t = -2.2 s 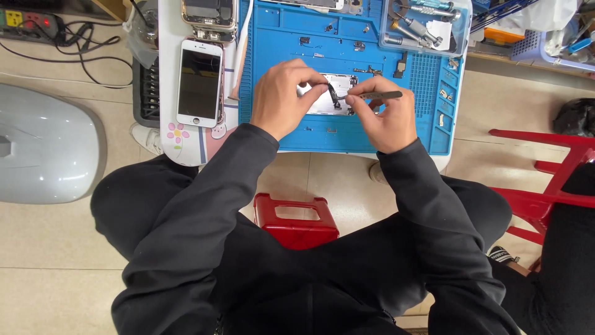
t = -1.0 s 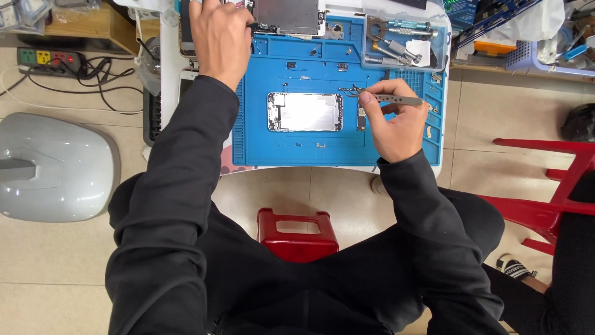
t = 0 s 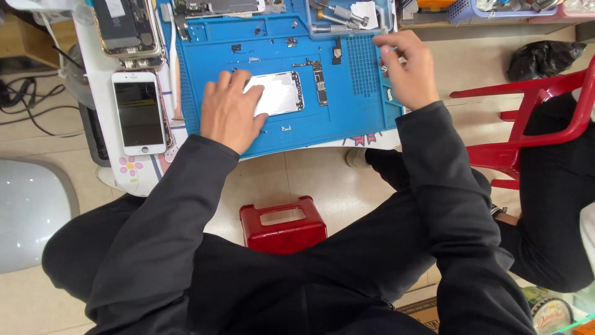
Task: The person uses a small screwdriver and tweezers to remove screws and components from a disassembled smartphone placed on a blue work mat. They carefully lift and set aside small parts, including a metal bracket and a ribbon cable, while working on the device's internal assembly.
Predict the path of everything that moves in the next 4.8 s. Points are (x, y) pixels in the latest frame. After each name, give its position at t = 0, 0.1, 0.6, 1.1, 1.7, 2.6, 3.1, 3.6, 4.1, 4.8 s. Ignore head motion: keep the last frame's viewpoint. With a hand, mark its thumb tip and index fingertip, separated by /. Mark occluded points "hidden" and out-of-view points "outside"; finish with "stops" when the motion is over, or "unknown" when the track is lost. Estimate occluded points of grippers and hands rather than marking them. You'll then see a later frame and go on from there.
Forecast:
silver phone housing: (270, 95) (270, 94) (267, 93) (267, 88) (267, 86) (275, 94) (296, 110) (293, 131) (287, 133) (283, 132)
metal tweezers: (390, 47) (380, 46) (372, 57) (369, 54) (369, 54) (316, 82) (335, 61) (337, 70) (331, 85) (316, 64)
left hand: (264, 113)/(258, 93) (264, 113)/(258, 92) (263, 113)/(255, 79) (266, 113)/(255, 84) (265, 112)/(256, 86) (259, 107)/(262, 94) (303, 103)/(297, 69) (281, 96)/(281, 77) (279, 101)/(289, 84) (271, 99)/(286, 85)
right hand: (386, 48)/(374, 42) (384, 57)/(372, 54) (371, 67)/(369, 59) (370, 11)/outside (363, 5)/(371, 10) (313, 86)/(308, 86) (322, 59)/(320, 68) (336, 55)/(328, 80) (317, 78)/(318, 86) (330, 61)/(309, 56)

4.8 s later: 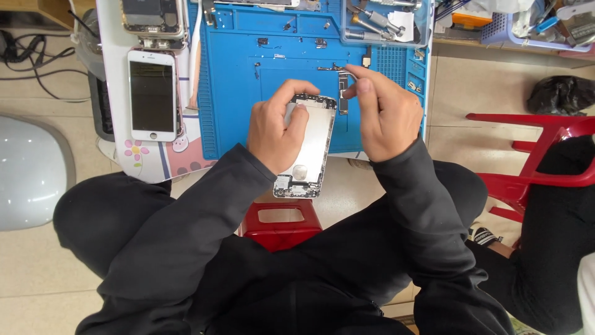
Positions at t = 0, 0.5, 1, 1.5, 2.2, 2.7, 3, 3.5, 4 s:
metal tweezers: (353, 79) (346, 103) (347, 107) (341, 108) (340, 108) (340, 109) (351, 103) (340, 107) (326, 107)
left hand: (298, 108)/(317, 96) (297, 106)/(314, 93) (299, 107)/(309, 92) (306, 113)/(312, 100) (305, 113)/(311, 100) (306, 114)/(311, 102) (293, 103)/(302, 89) (297, 108)/(305, 88) (304, 113)/(311, 91)
right hand: (369, 79)/(346, 69) (332, 99)/(323, 94) (335, 104)/(330, 90) (328, 103)/(325, 102) (327, 103)/(324, 102) (325, 105)/(323, 100) (339, 99)/(341, 94) (330, 100)/(326, 100) (323, 107)/(322, 103)

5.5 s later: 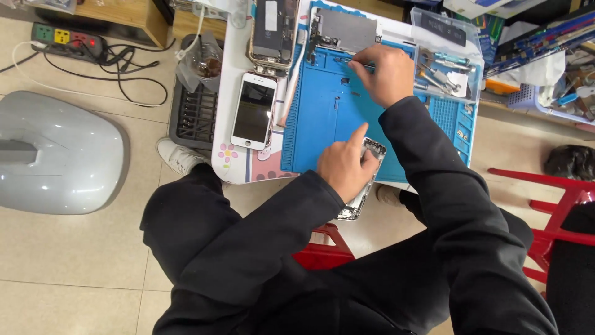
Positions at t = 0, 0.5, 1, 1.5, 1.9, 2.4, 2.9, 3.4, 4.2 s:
silver phone housing: (363, 181) (383, 167) (403, 142) (371, 113) (374, 116) (364, 115) (357, 114) (370, 113) (378, 116)
metal tweezers: (364, 64) (416, 71) (448, 118) (467, 135) (455, 141) (449, 141) (449, 141) (449, 141) hidden
small silver screwdriver: (441, 77) (441, 77) (441, 77) (441, 77) (444, 79) (447, 81) (451, 83) (477, 96) (409, 119)
left hand: (367, 152)/(364, 123) (386, 138)/(385, 115) (397, 145)/(398, 124) (356, 108)/(366, 106) (350, 106)/(365, 109) (320, 111)/(338, 114) (310, 111)/(329, 108) (364, 117)/(362, 102) (368, 104)/(382, 106)
right hand: (351, 62)/(353, 62) (409, 69)/(406, 71) (424, 121)/(432, 141) (456, 134)/(462, 136) (445, 134)/(460, 147) (457, 86)/(462, 90) (455, 79)/(462, 84) (479, 90)/(478, 89) (401, 120)/(405, 120)

